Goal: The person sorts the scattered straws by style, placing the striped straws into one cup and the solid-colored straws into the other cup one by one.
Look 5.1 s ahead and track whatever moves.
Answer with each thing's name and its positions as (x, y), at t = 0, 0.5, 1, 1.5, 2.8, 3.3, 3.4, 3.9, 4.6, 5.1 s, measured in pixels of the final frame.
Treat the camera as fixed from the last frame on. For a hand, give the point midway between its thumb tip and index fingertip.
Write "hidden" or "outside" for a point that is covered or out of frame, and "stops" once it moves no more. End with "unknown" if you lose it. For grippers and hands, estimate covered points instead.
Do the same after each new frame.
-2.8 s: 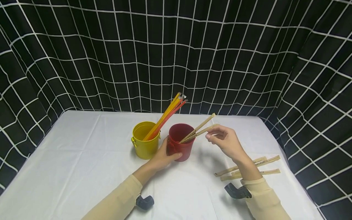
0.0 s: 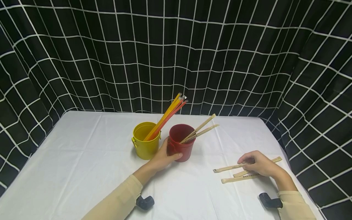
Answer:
paper-wrapped straw with dark tip: (240, 166) (240, 158) (240, 147) (241, 145) (239, 127) (233, 126) (232, 126) (229, 128) (213, 132) (208, 135)
right hand: (242, 161) (241, 154) (241, 145) (241, 144) (235, 128) (229, 126) (228, 126) (224, 127) (213, 131) (208, 133)

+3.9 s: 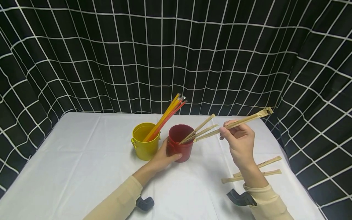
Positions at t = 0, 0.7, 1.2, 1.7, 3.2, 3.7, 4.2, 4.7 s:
paper-wrapped straw with dark tip: (228, 128) (213, 132) (208, 135) (199, 136) stops
right hand: (223, 126) (212, 131) (207, 133) (210, 130) (228, 123) (234, 128) (238, 140) (245, 154)

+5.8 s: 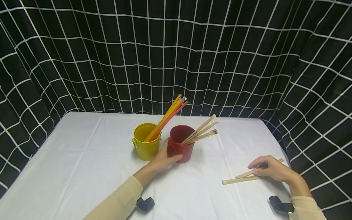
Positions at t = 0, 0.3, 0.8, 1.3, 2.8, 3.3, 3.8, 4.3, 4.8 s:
brown paper-wrapped straw: (260, 169) (260, 170) (259, 161) (259, 151) (245, 131) (240, 128) (224, 130) (214, 133) (211, 132)
right hand: (251, 165) (252, 166) (252, 156) (254, 145) (245, 128) (240, 124) (227, 128) (219, 130) (217, 130)

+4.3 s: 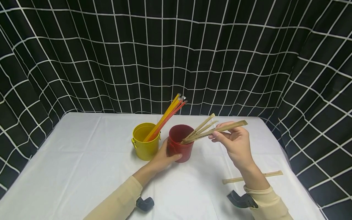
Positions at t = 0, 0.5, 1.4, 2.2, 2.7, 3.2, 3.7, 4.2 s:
brown paper-wrapped straw: (213, 132) (211, 132) (203, 136) (197, 137) stops
right hand: (218, 129) (216, 129) (211, 132) (208, 134) (208, 137) (213, 138) (227, 139) (242, 160)

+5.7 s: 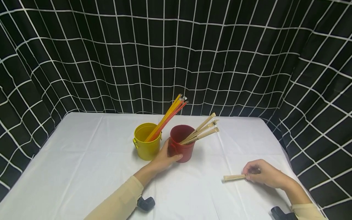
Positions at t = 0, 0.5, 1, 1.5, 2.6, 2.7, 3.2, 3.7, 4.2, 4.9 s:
brown paper-wrapped straw: (251, 176) (249, 159) (244, 151) (241, 143) (226, 130) (225, 127) (219, 126) (210, 129) (207, 129) (201, 131)
right hand: (245, 170) (245, 151) (245, 143) (243, 135) (229, 125) (227, 123) (223, 121) (215, 124) (214, 124) (208, 127)

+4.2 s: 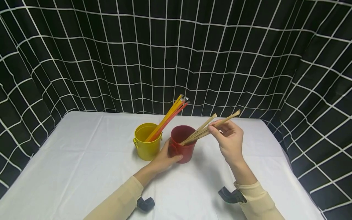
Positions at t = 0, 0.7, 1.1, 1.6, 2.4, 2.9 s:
brown paper-wrapped straw: (208, 130) (202, 132) (200, 136) stops
right hand: (215, 125) (209, 128) (207, 131) (204, 135) (204, 135) (207, 137)

